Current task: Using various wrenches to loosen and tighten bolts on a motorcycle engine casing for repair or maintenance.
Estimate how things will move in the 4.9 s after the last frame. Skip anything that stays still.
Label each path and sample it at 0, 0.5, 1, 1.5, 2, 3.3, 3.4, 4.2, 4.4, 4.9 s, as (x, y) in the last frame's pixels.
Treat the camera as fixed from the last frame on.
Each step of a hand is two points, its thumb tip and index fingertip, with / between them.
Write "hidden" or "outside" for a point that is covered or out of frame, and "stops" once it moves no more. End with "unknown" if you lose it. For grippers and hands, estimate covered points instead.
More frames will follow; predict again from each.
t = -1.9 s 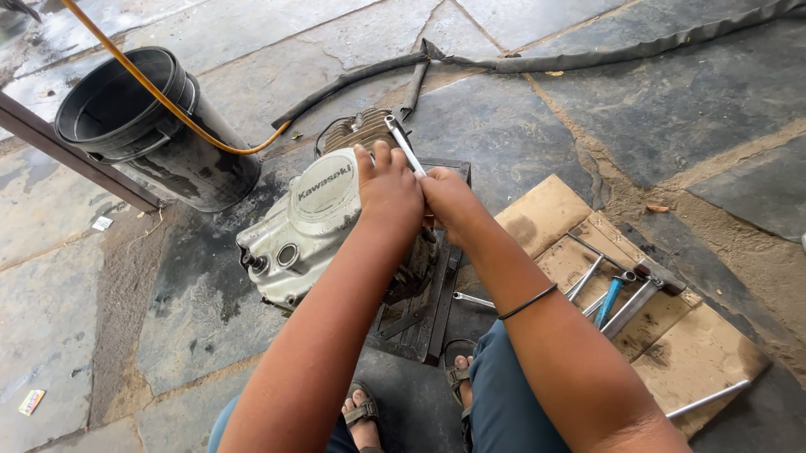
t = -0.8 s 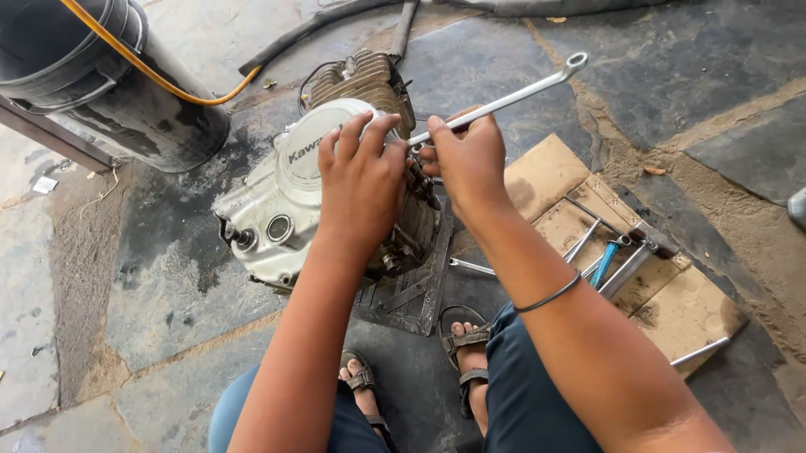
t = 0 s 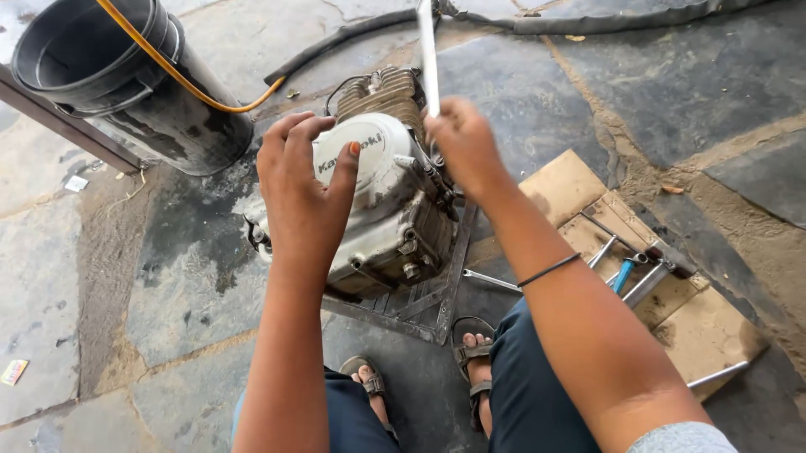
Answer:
long silver double-ended ring wrench: (431, 73) (514, 116) (503, 107) (439, 80) (502, 110) (508, 99) (530, 99) (486, 96) (469, 101) (439, 75)
left hand: (353, 148)/(328, 123) (402, 158)/(386, 137) (402, 161)/(389, 134) (367, 167)/(339, 131) (387, 165)/(364, 128) (381, 166)/(364, 139) (382, 164)/(366, 138) (375, 171)/(361, 145) (362, 170)/(349, 147) (393, 168)/(381, 143)
right hand: (429, 126)/(427, 123) (470, 129)/(461, 145) (448, 132)/(453, 139) (431, 117)/(430, 118) (448, 137)/(454, 135) (456, 123)/(463, 133) (472, 121)/(479, 131) (435, 135)/(446, 145) (434, 132)/(439, 142) (434, 127)/(433, 126)

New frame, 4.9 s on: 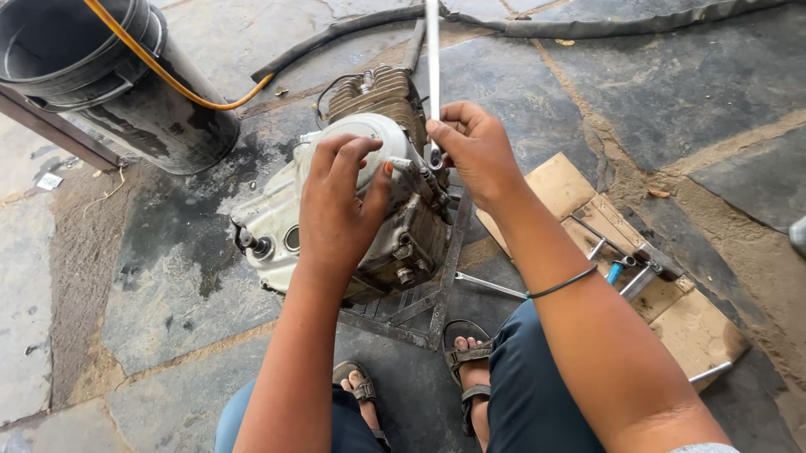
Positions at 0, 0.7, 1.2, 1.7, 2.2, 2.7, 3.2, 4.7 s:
long silver double-ended ring wrench: (435, 73) (486, 98) (494, 76) (413, 117) (408, 136) stops
left hand: (387, 168)/(375, 142) (391, 163)/(383, 141) (386, 164)/(377, 145) (404, 162)/(397, 143) (397, 160)/(390, 141) (392, 159)/(385, 140) (385, 164)/(381, 149) (288, 167)/(279, 157)
right hand: (429, 127)/(428, 125) (437, 135)/(451, 128) (446, 115)/(451, 108) (426, 162)/(423, 162) (423, 175)/(422, 164) (426, 175)/(427, 162) stops

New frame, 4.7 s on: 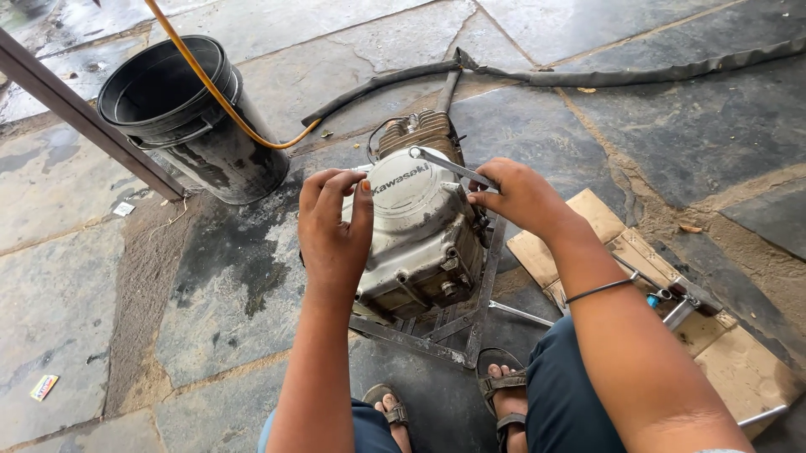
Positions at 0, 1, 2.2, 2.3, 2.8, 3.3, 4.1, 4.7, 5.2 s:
long silver double-ended ring wrench: (457, 169) (458, 180) (506, 147) (507, 148) (510, 149) (517, 144) (529, 134) (528, 103) (561, 116)
left hand: (365, 185)/(358, 177) (425, 194)/(419, 179) (467, 195)/(463, 179) (470, 195)/(464, 177) (480, 196)/(471, 183) (486, 203)/(475, 173) (481, 192)/(477, 175) (408, 184)/(408, 181) (343, 273)/(328, 256)
right hand: (470, 199)/(476, 187) (474, 194)/(476, 179) (519, 167)/(525, 155) (519, 168)/(525, 157) (521, 167)/(527, 156) (528, 167)/(535, 155) (537, 156)/(542, 148) (530, 132)/(535, 128) (555, 144)/(561, 146)

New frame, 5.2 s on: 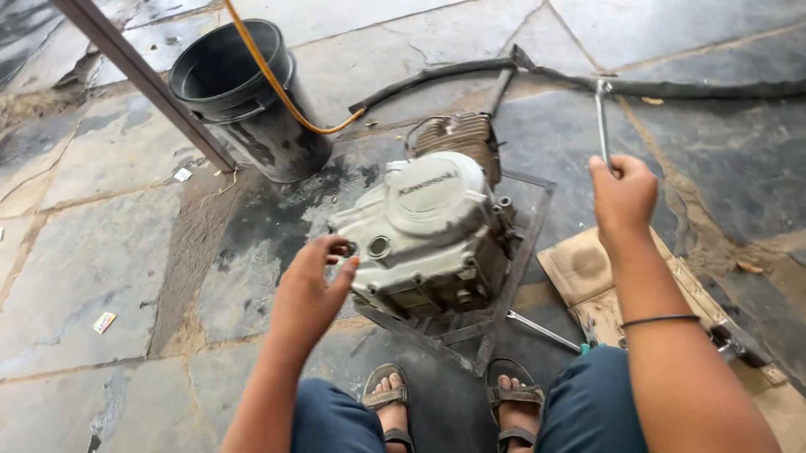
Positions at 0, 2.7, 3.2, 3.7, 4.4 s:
long silver double-ended ring wrench: (603, 131) (605, 149) (546, 236) (429, 412) (304, 17)
left hand: (357, 264)/(346, 245) (377, 199)/(356, 159) unknown
right hand: (592, 160)/(599, 162) (574, 145)/(572, 168) unknown

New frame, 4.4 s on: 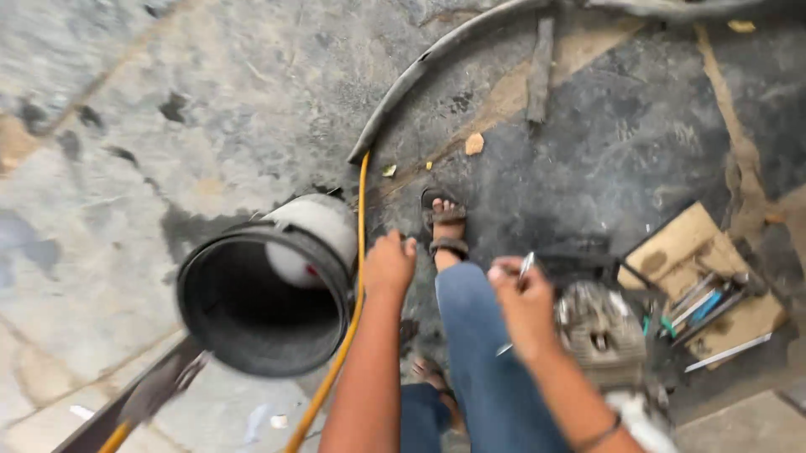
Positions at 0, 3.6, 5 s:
long silver double-ended ring wrench: (518, 302) outside outside
right hand: (498, 276)/(497, 271) outside outside

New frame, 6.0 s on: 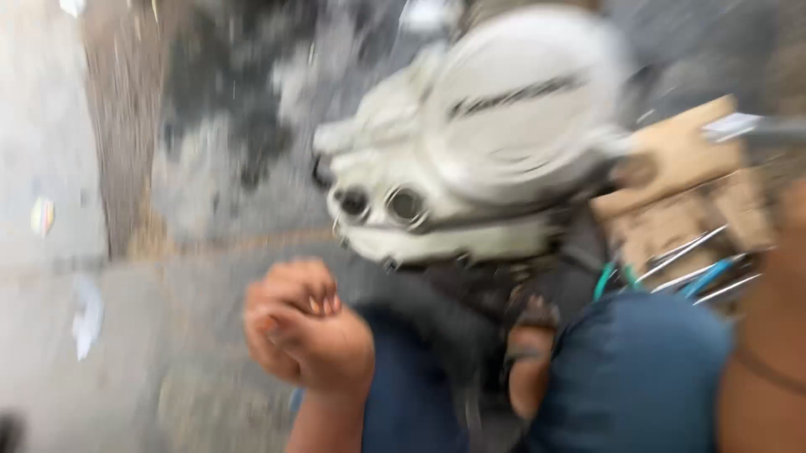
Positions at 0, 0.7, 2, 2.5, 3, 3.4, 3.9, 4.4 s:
long silver double-ended ring wrench: hidden (712, 286) (780, 429) (637, 436) (654, 449) (706, 422) (542, 360) (601, 413)
left hand: (267, 311)/(313, 306) (405, 368)/(411, 340) (357, 426)/(364, 367) (233, 386)/(261, 340) (257, 329)/(286, 331) outside/(434, 432) outside outside

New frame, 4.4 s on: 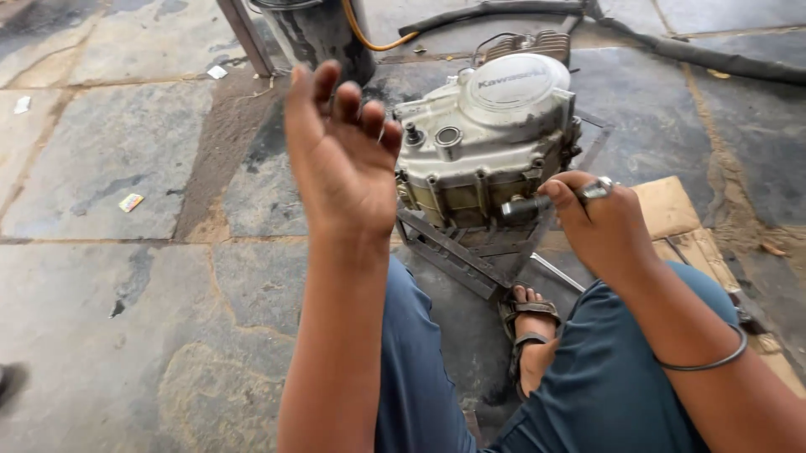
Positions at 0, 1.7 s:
long silver double-ended ring wrench: (560, 199) (620, 204)
left hand: (309, 76)/(340, 83) (405, 119)/(399, 127)
right hand: (551, 188)/(550, 193) (607, 226)/(610, 210)

